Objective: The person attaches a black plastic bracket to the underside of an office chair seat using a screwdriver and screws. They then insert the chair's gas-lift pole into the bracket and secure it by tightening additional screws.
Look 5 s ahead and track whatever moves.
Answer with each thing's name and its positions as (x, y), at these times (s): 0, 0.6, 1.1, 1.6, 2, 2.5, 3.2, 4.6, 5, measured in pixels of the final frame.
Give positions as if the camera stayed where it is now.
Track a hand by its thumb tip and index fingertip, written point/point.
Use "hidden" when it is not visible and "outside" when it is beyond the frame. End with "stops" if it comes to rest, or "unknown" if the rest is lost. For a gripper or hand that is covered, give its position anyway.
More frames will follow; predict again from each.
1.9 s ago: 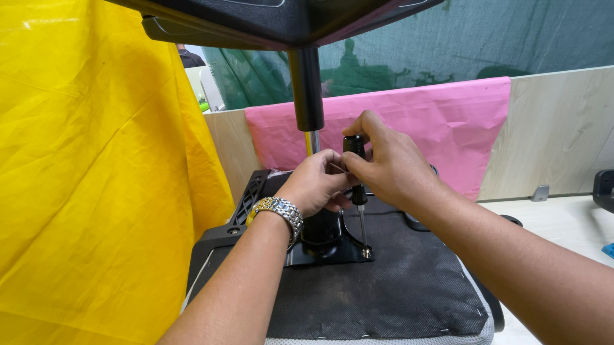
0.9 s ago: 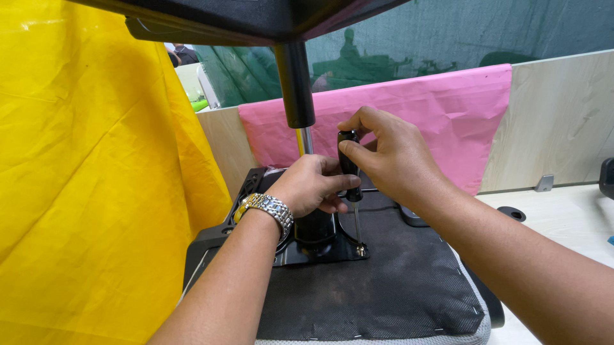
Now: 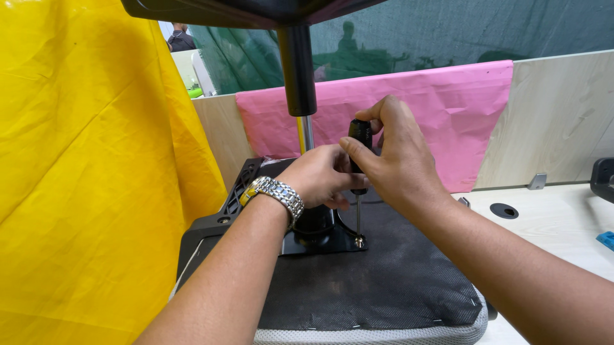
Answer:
black-handled screwdriver: (359, 178) (357, 166) (357, 168) (351, 173) (358, 180) (359, 183) (345, 174) (339, 242) (337, 241)
left hand: (371, 182)/(353, 176) (364, 167)/(355, 163) (365, 172)/(363, 173) (371, 167)/(356, 168) (368, 176)/(351, 173) (368, 163)/(348, 159) (361, 171)/(350, 165) (349, 253)/(349, 242) (352, 259)/(348, 249)
right hand: (346, 141)/(366, 121) (350, 141)/(362, 110) (355, 139)/(353, 113) (337, 142)/(338, 98) (333, 146)/(351, 122) (338, 147)/(348, 121) (353, 143)/(348, 124) (360, 243)/(371, 234) (366, 241)/(372, 228)

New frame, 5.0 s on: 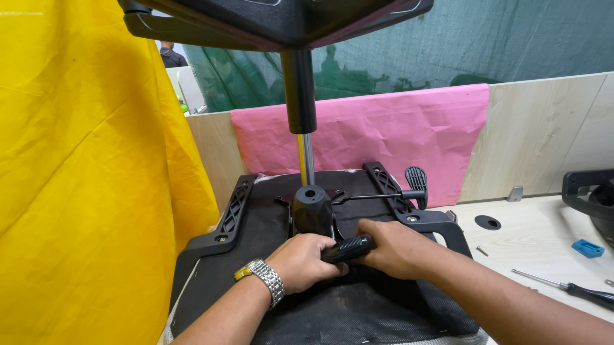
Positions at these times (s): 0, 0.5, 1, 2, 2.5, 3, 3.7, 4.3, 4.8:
black-handled screwdriver: (330, 255) (330, 258) (330, 267) (320, 252) stops
left hand: (345, 273)/(341, 263) (342, 270)/(348, 244) (349, 287)/(350, 256) (337, 275)/(327, 269) (334, 274)/(324, 268) (332, 273)/(324, 267) (337, 274)/(329, 267) (334, 274)/(327, 266) (332, 275)/(322, 267)
right hand: (359, 255)/(365, 242) (362, 258)/(364, 243) (363, 254)/(369, 249) (350, 259)/(361, 237) (351, 249)/(363, 239) (346, 249)/(360, 242) (349, 247)/(360, 245) (349, 251)/(353, 234) (352, 252)/(356, 232)

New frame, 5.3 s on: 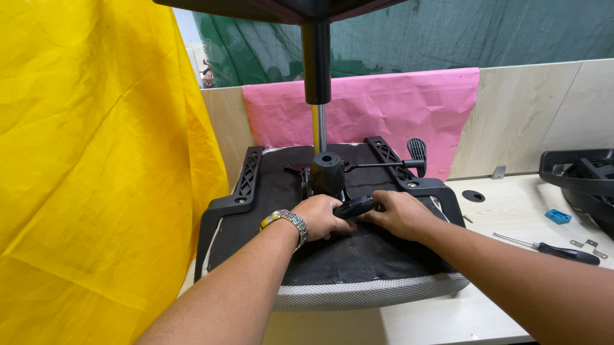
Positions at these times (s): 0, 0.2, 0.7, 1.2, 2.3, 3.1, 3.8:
black-handled screwdriver: (340, 211) (339, 211) (340, 211) (340, 210) (339, 210) (346, 236) (347, 238)
left hand: (356, 230)/(346, 225) (356, 231)/(346, 227) (357, 231)/(349, 225) (355, 230)/(348, 225) (357, 231)/(348, 226) (367, 252)/(342, 229) (367, 259)/(337, 241)
right hand: (362, 217)/(376, 209) (367, 217)/(373, 202) (364, 214)/(377, 204) (368, 217)/(372, 198) (368, 216)/(372, 201) (362, 211)/(365, 203) (361, 211)/(362, 199)

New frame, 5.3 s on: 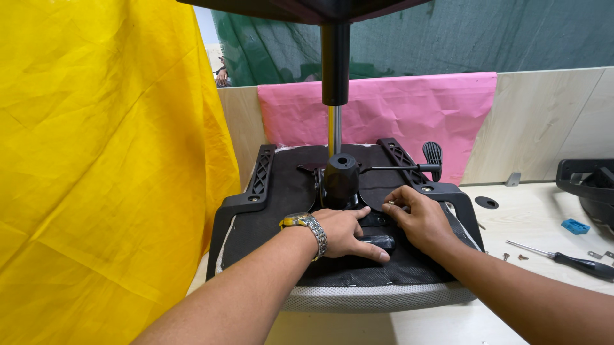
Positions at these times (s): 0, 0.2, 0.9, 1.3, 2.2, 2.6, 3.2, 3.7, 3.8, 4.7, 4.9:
black-handled screwdriver: (363, 241) (369, 236) (428, 207) (485, 205) (464, 252) (510, 240) (401, 131) (307, 149) (310, 156) hidden hidden
metal screw: (390, 203) (402, 196) (440, 174) (457, 205) (484, 258) hidden hidden hidden hidden hidden hidden
left hand: (383, 263)/(353, 242) (390, 262)/(361, 233) (462, 227)/(413, 218) (512, 224)/(488, 201) (478, 270)/(472, 258) (523, 254)/(503, 245) (433, 125)/(408, 125) (341, 146)/(309, 149) (343, 151)/(312, 158) (373, 185)/(329, 170) (369, 187)/(330, 170)
right hand: (386, 206)/(390, 202) (393, 205)/(386, 199) (447, 174)/(439, 170) (483, 203)/(477, 205) (491, 259)/(484, 258) (492, 228)/(484, 226) (436, 162)/(426, 161) (361, 153)/(364, 129) (346, 141)/(354, 112) (328, 82)/(334, 80) (332, 80)/(338, 79)

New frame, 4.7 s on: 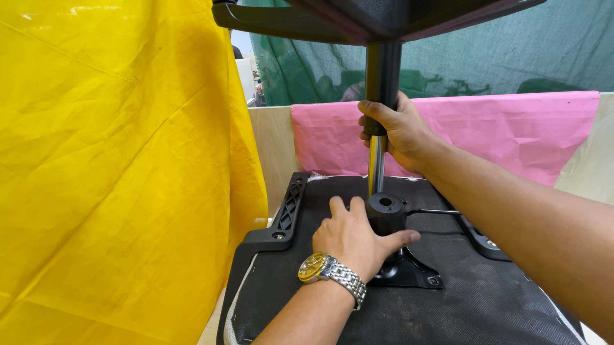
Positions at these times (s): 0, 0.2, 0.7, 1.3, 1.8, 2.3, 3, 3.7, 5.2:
wheeled chair base with gas-lift pole and mounting plate: (381, 96) (386, 94) (466, 8) outside outside outside outside outside outside
left hand: (417, 240)/(360, 211) (412, 244)/(361, 213) (449, 196)/(383, 157) (581, 205)/(490, 174) outside/(575, 184) outside/(574, 215) (564, 242)/(544, 214) (555, 241)/(544, 217) (552, 227)/(550, 221)
right hand: (363, 104)/(371, 101) (370, 103)/(376, 101) (440, 14)/(444, 23) outside outside outside (601, 157)/(601, 152) outside (611, 219)/outside

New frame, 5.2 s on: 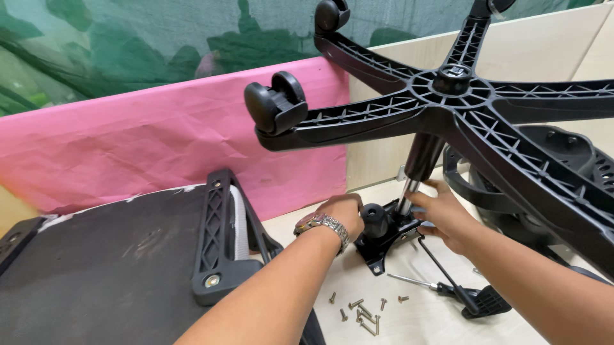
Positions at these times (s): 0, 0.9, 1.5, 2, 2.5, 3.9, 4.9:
black-handled screwdriver: hidden (186, 297) outside outside outside outside outside
wheeled chair base with gas-lift pole and mounting plate: (423, 157) (333, 228) stops
left hand: (356, 218)/(359, 207) (157, 214)/(151, 205) outside outside outside outside outside
right hand: (411, 192)/(425, 185) (150, 278)/(166, 274) outside outside outside outside outside

